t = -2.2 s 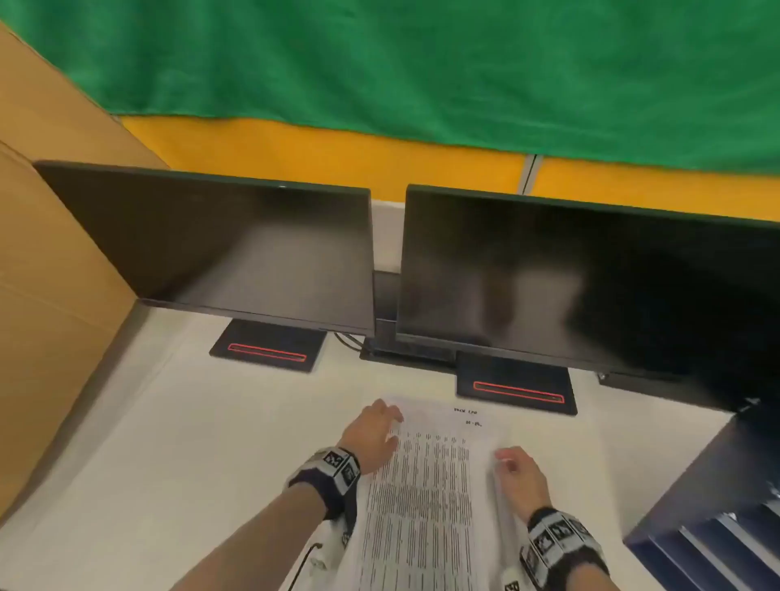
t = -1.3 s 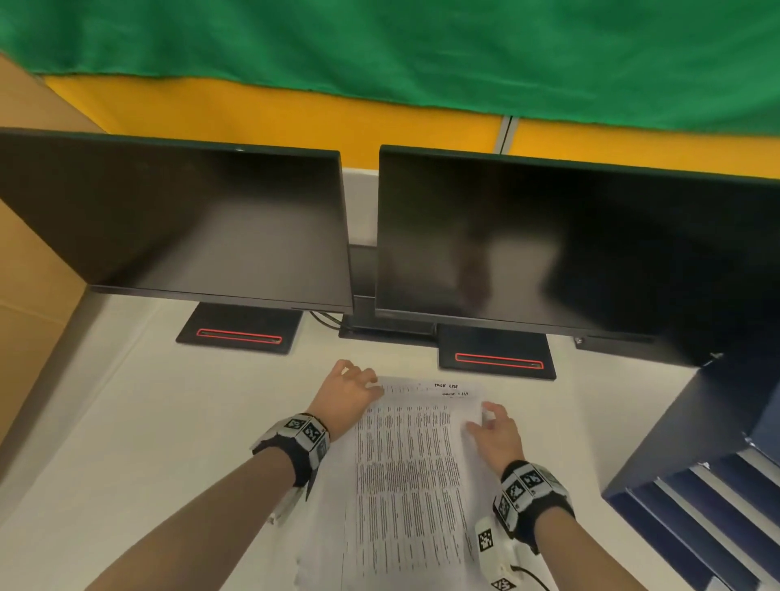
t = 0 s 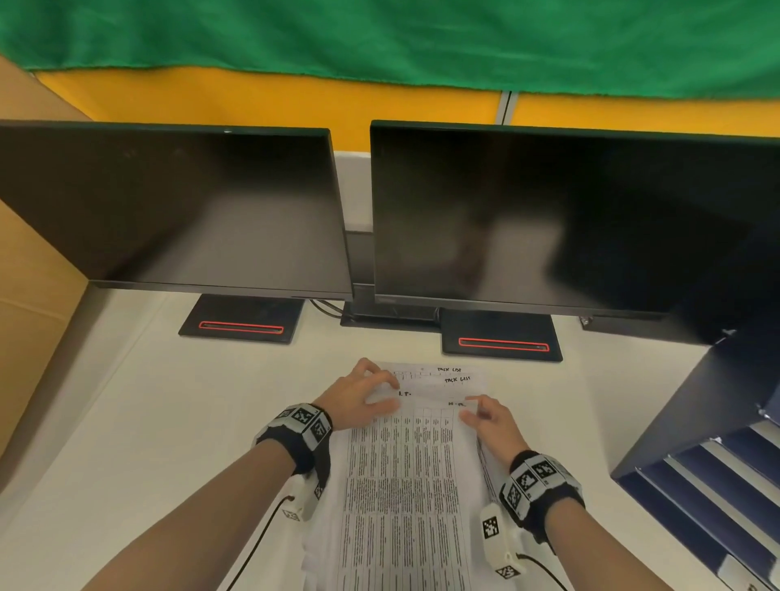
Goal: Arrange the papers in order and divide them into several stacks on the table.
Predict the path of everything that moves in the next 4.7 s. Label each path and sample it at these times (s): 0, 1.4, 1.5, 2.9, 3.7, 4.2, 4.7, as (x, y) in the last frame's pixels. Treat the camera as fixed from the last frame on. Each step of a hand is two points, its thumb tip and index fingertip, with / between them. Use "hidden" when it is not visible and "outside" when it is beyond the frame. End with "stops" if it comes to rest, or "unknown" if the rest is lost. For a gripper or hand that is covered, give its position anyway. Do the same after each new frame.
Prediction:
thick stack of printed papers: (403, 490) (424, 481) (425, 481) (418, 489) (420, 491) (412, 489) (411, 493)
left hand: (396, 401)/(396, 391) (388, 382)/(400, 377) (402, 392)/(402, 384) (392, 383)/(385, 375) (198, 387)/(207, 384) (344, 393)/(345, 384) (379, 402)/(364, 405)
right hand: (461, 411)/(460, 407) (473, 405)/(463, 405) (471, 409)/(463, 408) (474, 417)/(470, 405) (477, 420)/(460, 413) (452, 410)/(445, 410) (449, 412)/(442, 416)

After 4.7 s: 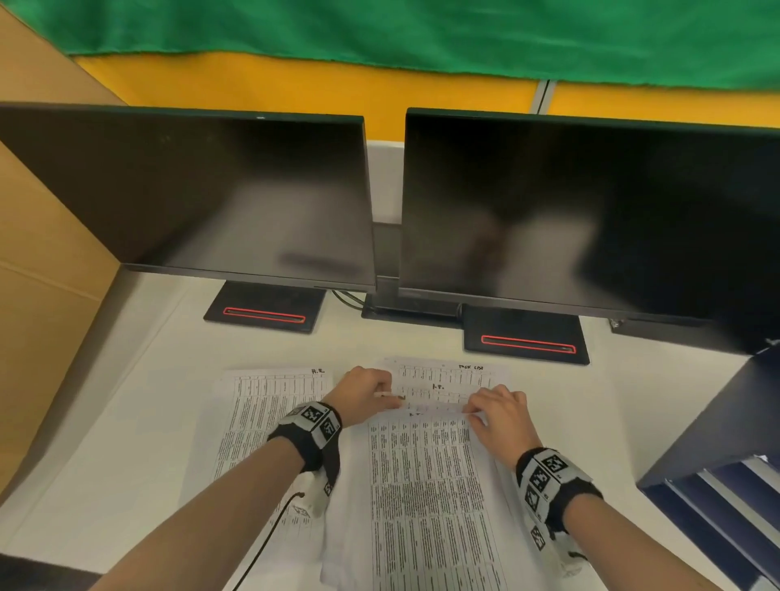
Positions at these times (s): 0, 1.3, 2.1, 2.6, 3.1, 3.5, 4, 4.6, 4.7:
printed sheet marked H.R.: hidden hidden hidden hidden hidden hidden (360, 421) (243, 460) (241, 455)
left hand: (399, 396)/(385, 399) (410, 370)/(408, 370) (406, 380)/(412, 365) (390, 372)/(391, 374) (402, 377)/(400, 384) (393, 378)/(390, 375) (356, 388)/(368, 382) (201, 404)/(197, 397) (195, 397)/(195, 392)
right hand: (469, 410)/(463, 414) (485, 415)/(475, 410) (493, 433)/(486, 426) (485, 421)/(477, 416) (477, 420)/(468, 421) (475, 421)/(465, 417) (487, 411)/(471, 406) (478, 412)/(460, 407) (478, 412)/(460, 406)

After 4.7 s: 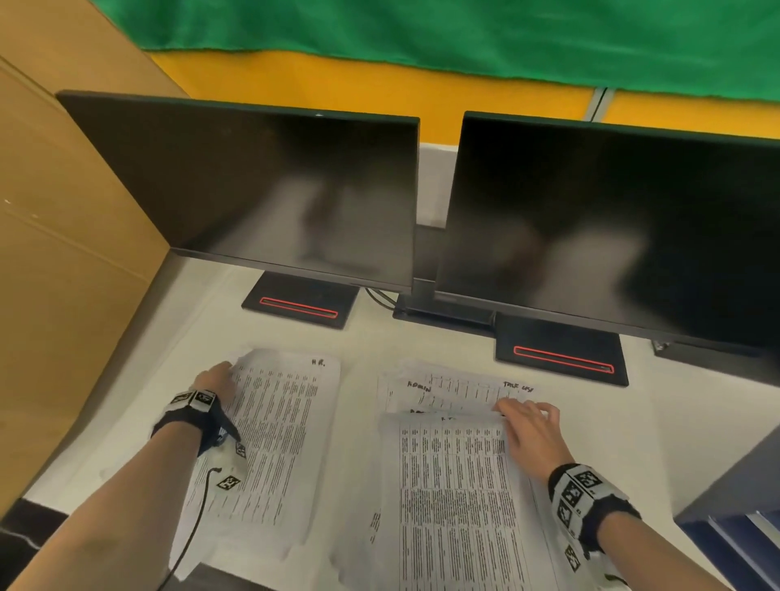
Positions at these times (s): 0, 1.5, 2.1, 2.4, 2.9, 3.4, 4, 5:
left hand: (230, 381)/(229, 376) (440, 396)/(436, 395) (424, 381)/(421, 379) (419, 388)/(420, 386) (439, 401)/(439, 399) (434, 393)/(442, 396) (399, 379)/(414, 371) (417, 389)/(415, 381)
right hand: (508, 425)/(490, 416) (507, 437)/(502, 426) (499, 433)/(494, 423) (498, 433)/(491, 421) (505, 441)/(497, 432) (505, 439)/(497, 430) (506, 449)/(491, 436) (505, 455)/(496, 442)

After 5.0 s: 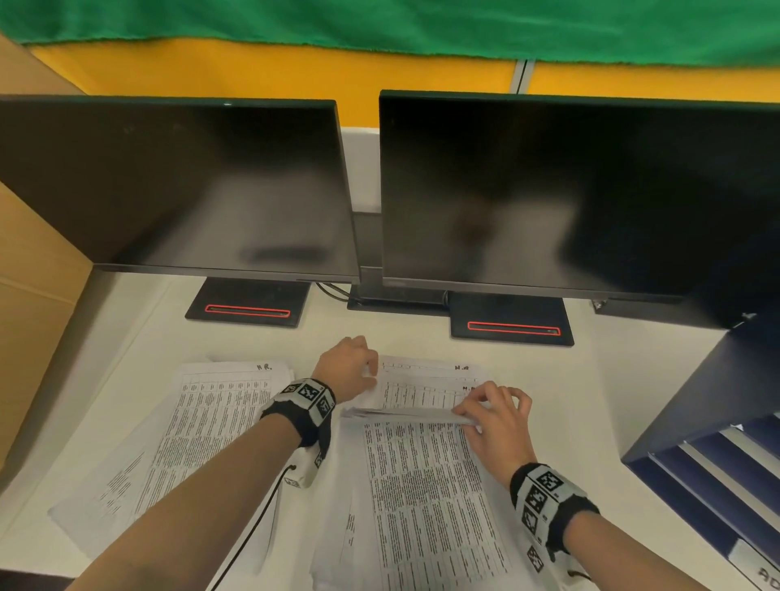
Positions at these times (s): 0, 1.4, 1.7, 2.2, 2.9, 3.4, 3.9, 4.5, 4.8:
printed sheet marked H.R.: hidden (214, 424) (211, 454) stops
left hand: (376, 377)/(374, 369) (182, 366)/(187, 371) (213, 361)/(194, 338) (402, 391)/(405, 386) (403, 392)/(405, 380) (406, 402)/(399, 404) (402, 403)/(404, 391) (371, 368)/(367, 364) (369, 386)/(371, 385)
right hand: (466, 427)/(455, 416) (465, 411)/(447, 398) (463, 416)/(446, 404) (471, 438)/(453, 414) (460, 422)/(453, 413) (459, 422)/(451, 417) (464, 418)/(447, 389) (473, 423)/(461, 412) (478, 428)/(458, 415)

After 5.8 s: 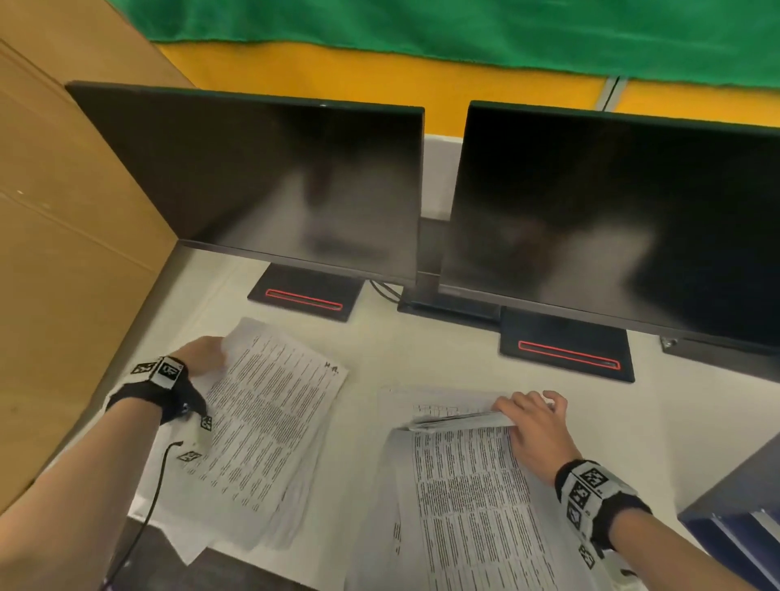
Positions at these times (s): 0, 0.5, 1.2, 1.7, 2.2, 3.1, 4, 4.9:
thick stack of printed papers: (469, 495) (467, 500) (473, 510) (473, 510) (471, 503) (460, 486) (488, 498) (485, 501)
printed sheet marked H.R.: (258, 424) (250, 432) (250, 432) (250, 432) (250, 432) (223, 418) (205, 387) (205, 387)
printed sheet marked I.T.: hidden hidden hidden hidden hidden hidden (488, 498) (469, 489)
left hand: (225, 359)/(228, 363) (424, 391)/(429, 391) (445, 403)/(432, 406) (441, 429)/(431, 425) (392, 393)/(393, 388) (300, 417)/(275, 393) (442, 405)/(449, 388) (414, 383)/(417, 389)
right hand: (516, 440)/(494, 418) (508, 448)/(493, 433) (511, 460)/(495, 439) (510, 475)/(490, 443) (513, 471)/(489, 440) (500, 454)/(474, 430) (518, 424)/(525, 407) (553, 429)/(543, 415)

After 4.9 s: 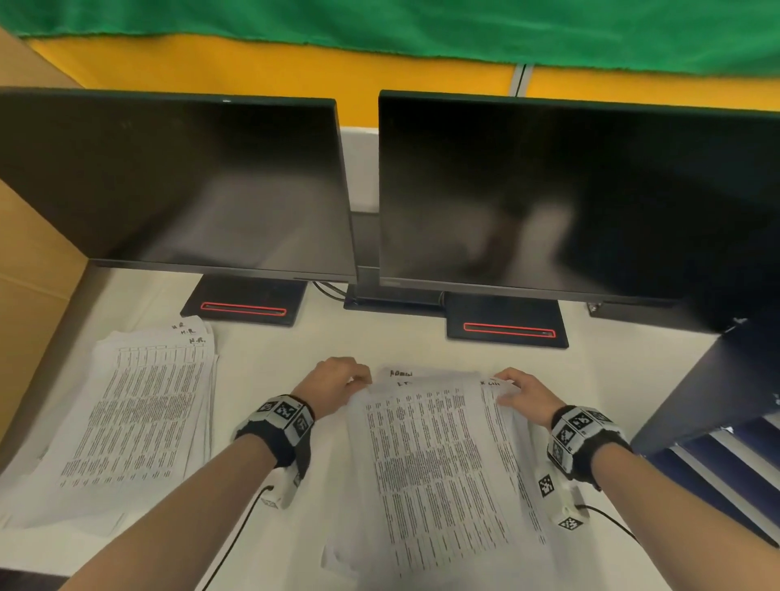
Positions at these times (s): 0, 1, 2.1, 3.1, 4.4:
thick stack of printed papers: (445, 481) (468, 479) (467, 484) (465, 483) (451, 482)
printed sheet marked I.T.: (429, 473) (276, 460) (276, 460) (276, 460) hidden
printed sheet marked I.T.: hidden hidden hidden (441, 404) (273, 459)
left hand: (365, 378)/(369, 383) (415, 407)/(424, 386) (414, 422)/(441, 404) (424, 403)/(420, 390) (230, 380)/(227, 366)
right hand: (501, 402)/(491, 390) (511, 405)/(496, 385) (477, 420)/(474, 415) (477, 418)/(474, 419) (473, 407)/(458, 400)

